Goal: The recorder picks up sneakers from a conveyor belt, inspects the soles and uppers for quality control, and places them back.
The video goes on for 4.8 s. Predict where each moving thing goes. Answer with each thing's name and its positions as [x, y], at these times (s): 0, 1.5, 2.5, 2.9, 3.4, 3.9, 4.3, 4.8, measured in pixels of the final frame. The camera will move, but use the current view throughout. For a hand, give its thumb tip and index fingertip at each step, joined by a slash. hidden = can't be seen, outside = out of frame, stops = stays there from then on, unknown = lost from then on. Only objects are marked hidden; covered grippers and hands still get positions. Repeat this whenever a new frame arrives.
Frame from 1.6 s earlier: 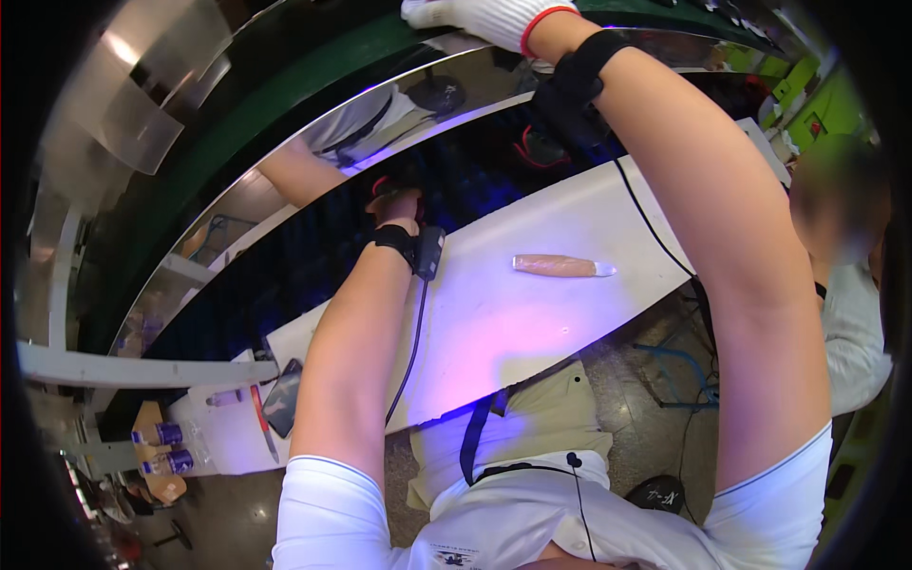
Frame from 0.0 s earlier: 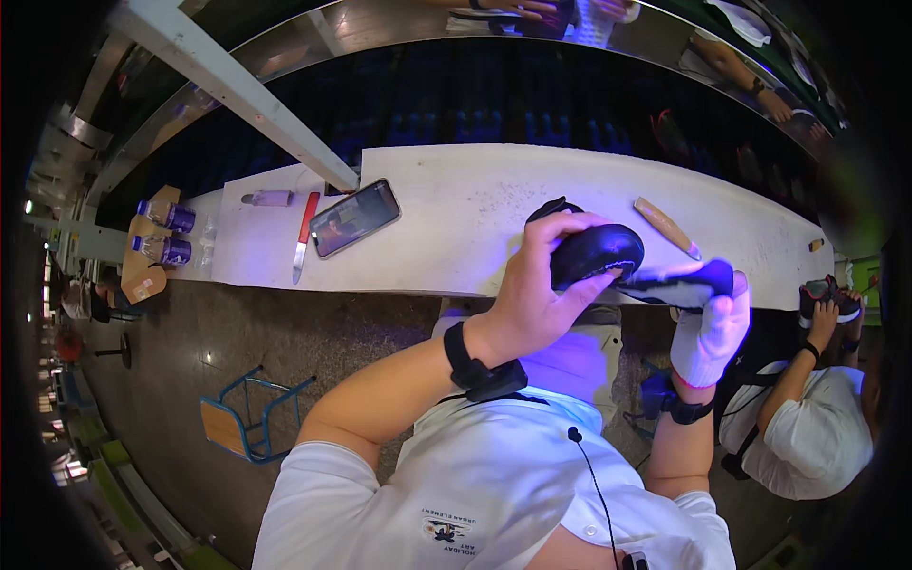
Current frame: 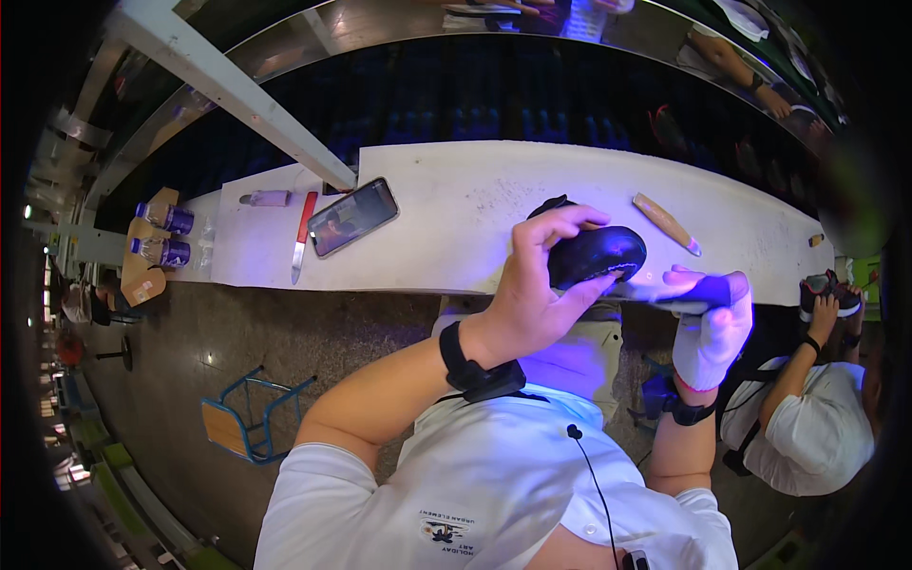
black sneaker upper with pink laces: [587, 249] [545, 281] [477, 286] [582, 277] [613, 293] [634, 290] [615, 275] [532, 218]
white and black sneaker sole: [681, 292] [539, 333] [476, 331] [569, 319] [620, 348] [631, 338] [620, 312] [601, 247]
left hand: [612, 279]/[583, 243] [510, 308]/[516, 284] [474, 334]/[433, 264] [543, 341]/[571, 264] [606, 356]/[587, 326] [610, 346]/[602, 307] [587, 299]/[596, 272] [551, 268]/[569, 184]
right hand: [727, 296]/[707, 269] [531, 346]/[571, 320] [497, 318]/[510, 306] [580, 354]/[640, 288] [621, 379]/[648, 306] [650, 345]/[679, 315] [638, 328]/[656, 285] [674, 237]/[635, 234]

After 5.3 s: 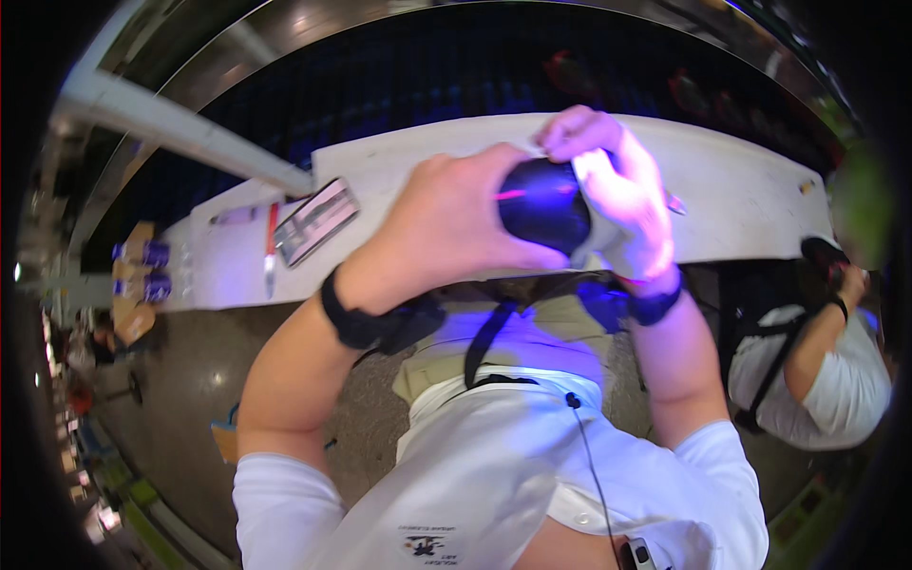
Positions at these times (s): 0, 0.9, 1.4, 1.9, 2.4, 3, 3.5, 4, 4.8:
black sneaker upper with pink laces: [542, 207] [617, 232] [507, 249] [518, 131] hidden hidden hidden hidden hidden
white and black sneaker sole: [584, 228] [644, 221] [503, 308] [514, 236] hidden hidden hidden hidden hidden
black sneaker upper with pink laces: [567, 73] [567, 73] [567, 73] [567, 73] [567, 73] [518, 88] [532, 164] [496, 205] [556, 214]
white and black sneaker sole: hidden hidden hidden outside outside outside outside outside [661, 236]
left hand: [541, 262]/[530, 172] [596, 282]/[594, 187] [527, 366]/[503, 210] [409, 307]/[327, 190] [420, 283]/[380, 224] [530, 72]/[508, 71] [490, 151]/[510, 154] [474, 249]/[465, 187] [583, 231]/[551, 185]
right hand: [576, 166]/[559, 155] [680, 192]/[616, 125] [529, 306]/[563, 213] [630, 174]/[633, 130] unknown

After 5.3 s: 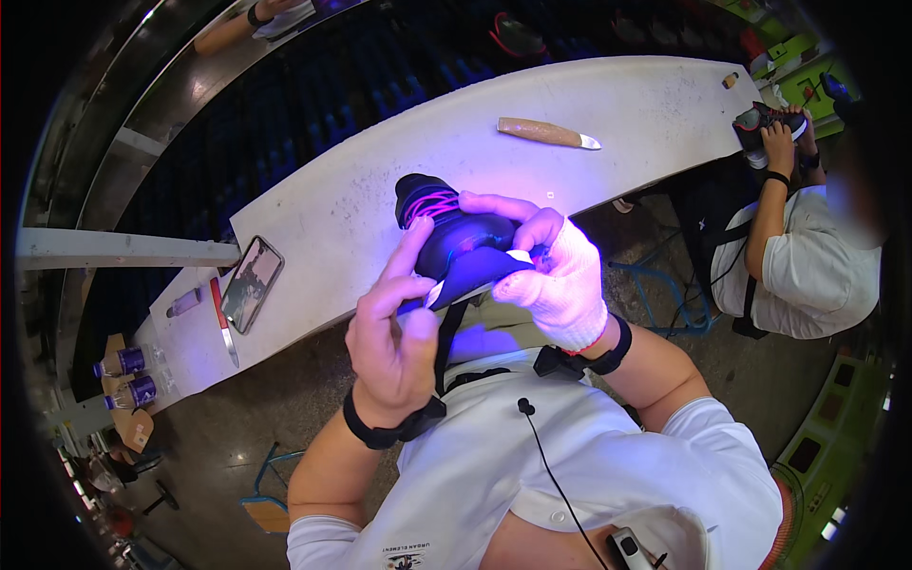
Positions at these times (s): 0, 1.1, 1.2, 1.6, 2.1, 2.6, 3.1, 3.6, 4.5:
black sneaker upper with pink laces: [453, 228] [407, 245] [401, 263] [389, 262] [373, 263] [411, 251] [477, 243] [513, 223] [402, 210]
white and black sneaker sole: [477, 274] [399, 324] [389, 345] [391, 342] [397, 323] [461, 300] [528, 288] [535, 278] [481, 191]
left hand: [446, 310]/[421, 286] [329, 314]/[326, 284] [425, 383]/[377, 296] [384, 367]/[360, 323] [384, 344]/[324, 267] [408, 324]/[390, 248] [509, 308]/[471, 281] [529, 287]/[492, 262] [443, 260]/[409, 146]
right hand: [496, 290]/[515, 257] [423, 324]/[435, 289] [416, 331]/[425, 292] [418, 325]/[448, 275] [406, 309]/[416, 294] [447, 307]/[467, 228] [506, 342]/[506, 247] [547, 287]/[567, 233] [544, 157]/[500, 166]

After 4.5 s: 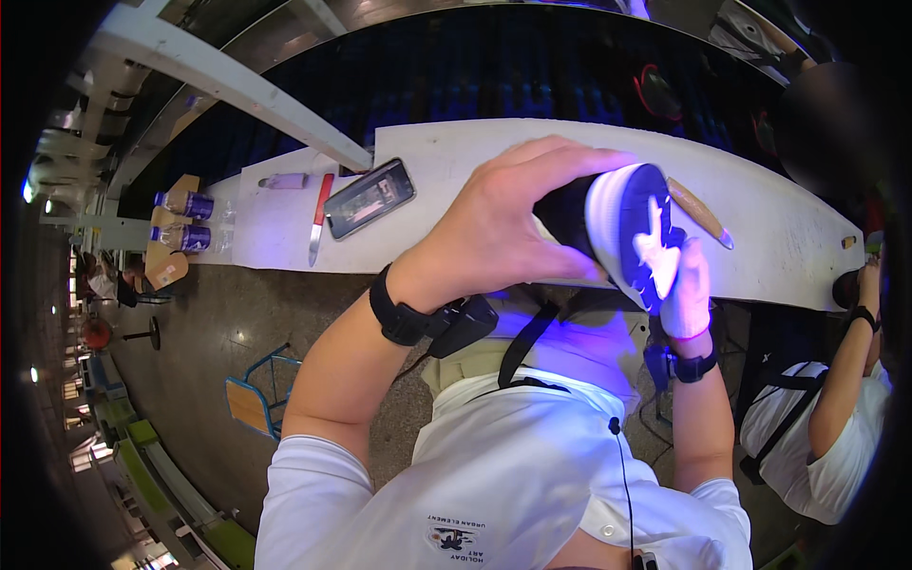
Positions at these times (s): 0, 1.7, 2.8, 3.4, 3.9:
black sneaker upper with pink laces: [567, 214] [630, 310] hidden hidden hidden
white and black sneaker sole: [637, 235] [659, 333] hidden hidden hidden
black sneaker upper with pink laces: [657, 93] [657, 93] [657, 93] [657, 93] [590, 101]
left hand: [593, 280]/[621, 170] [605, 330]/[658, 245] [492, 273]/[472, 209] [603, 85]/[552, 66] [563, 95]/[568, 98]
right hand: [698, 237]/[652, 219] [643, 344]/[670, 248] unknown

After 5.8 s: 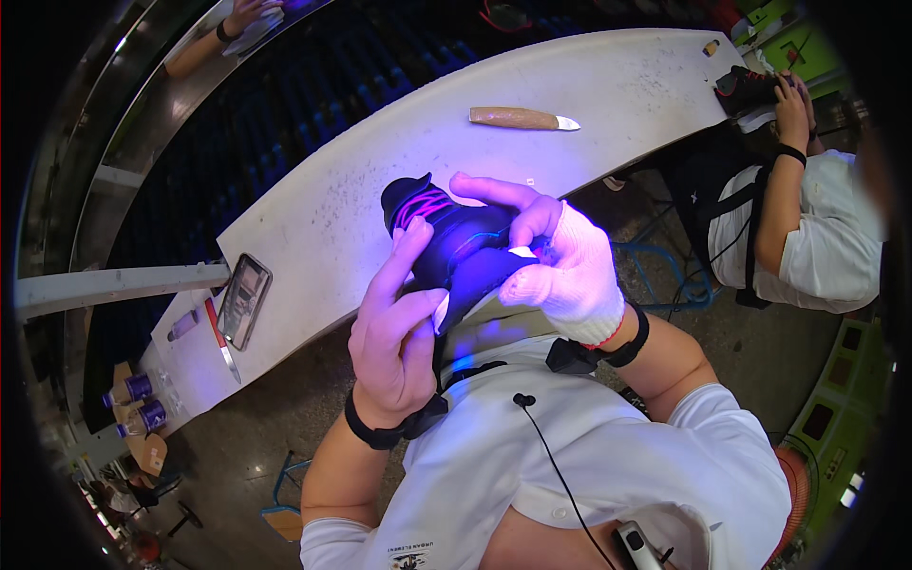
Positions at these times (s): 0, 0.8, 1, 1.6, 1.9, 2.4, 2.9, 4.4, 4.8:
black sneaker upper with pink laces: [445, 231] [442, 253] [438, 249] [402, 262] [391, 271] [369, 285] [433, 246] [507, 196] [392, 214]
white and black sneaker sole: [482, 278] [477, 312] [457, 315] [405, 333] [395, 344] [393, 333] [451, 295] [546, 235] [464, 190]
left hand: [436, 301]/[438, 284] [460, 345]/[413, 335] [431, 351]/[373, 313] [431, 380]/[377, 296] [415, 360]/[366, 314] [389, 355]/[325, 290] [441, 335]/[412, 253] [505, 258]/[495, 228] [423, 256]/[381, 150]
right hand: [496, 289]/[518, 258] [477, 342]/[516, 286] [458, 343]/[496, 295] [426, 336]/[441, 287] [433, 343]/[448, 287] [403, 318]/[409, 299] [460, 324]/[478, 227] [574, 250]/[574, 194] [538, 145]/[506, 150]

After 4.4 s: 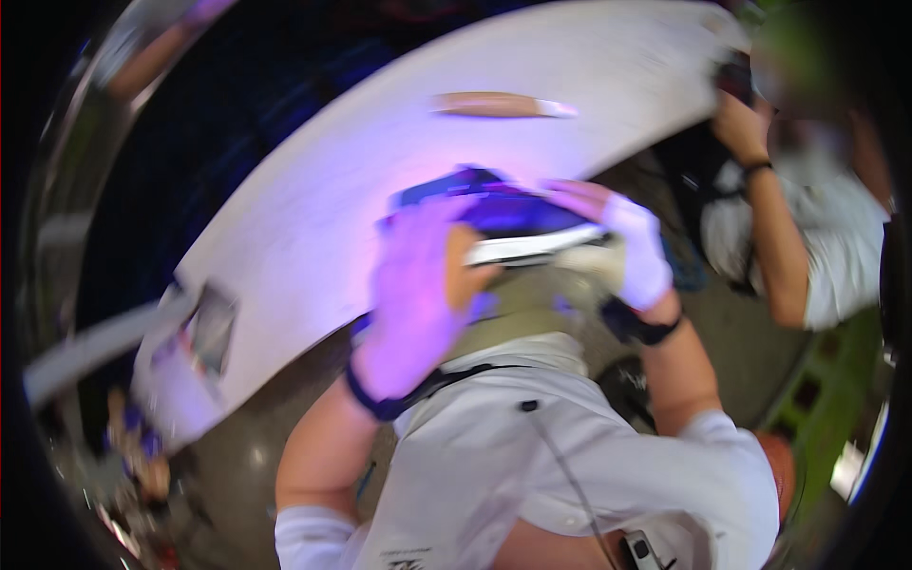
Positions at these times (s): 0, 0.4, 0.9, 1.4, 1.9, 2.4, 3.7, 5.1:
black sneaker upper with pink laces: [484, 207] [351, 243] [352, 254] [300, 238] [494, 280] [344, 295] hidden hidden
white and black sneaker sole: [530, 247] [432, 213] [415, 241] [357, 218] [511, 225] [388, 334] hidden hidden
black sneaker upper with pink laces: [383, 13] [383, 13] [383, 13] [383, 13] [383, 13] [383, 13] [318, 45] [333, 218]
left hand: [483, 276]/[471, 245] [389, 307]/[320, 192] [396, 315]/[321, 219] [357, 257]/[296, 191] [507, 326]/[446, 224] [351, 376]/[301, 322] [340, 57]/[305, 47] [341, 199]/[309, 174]
right hand: [561, 260]/[561, 196] [521, 147]/[482, 147] [364, 180]/[326, 181] [247, 186]/[246, 183] [500, 266]/[416, 200] [422, 304]/[396, 227] unknown

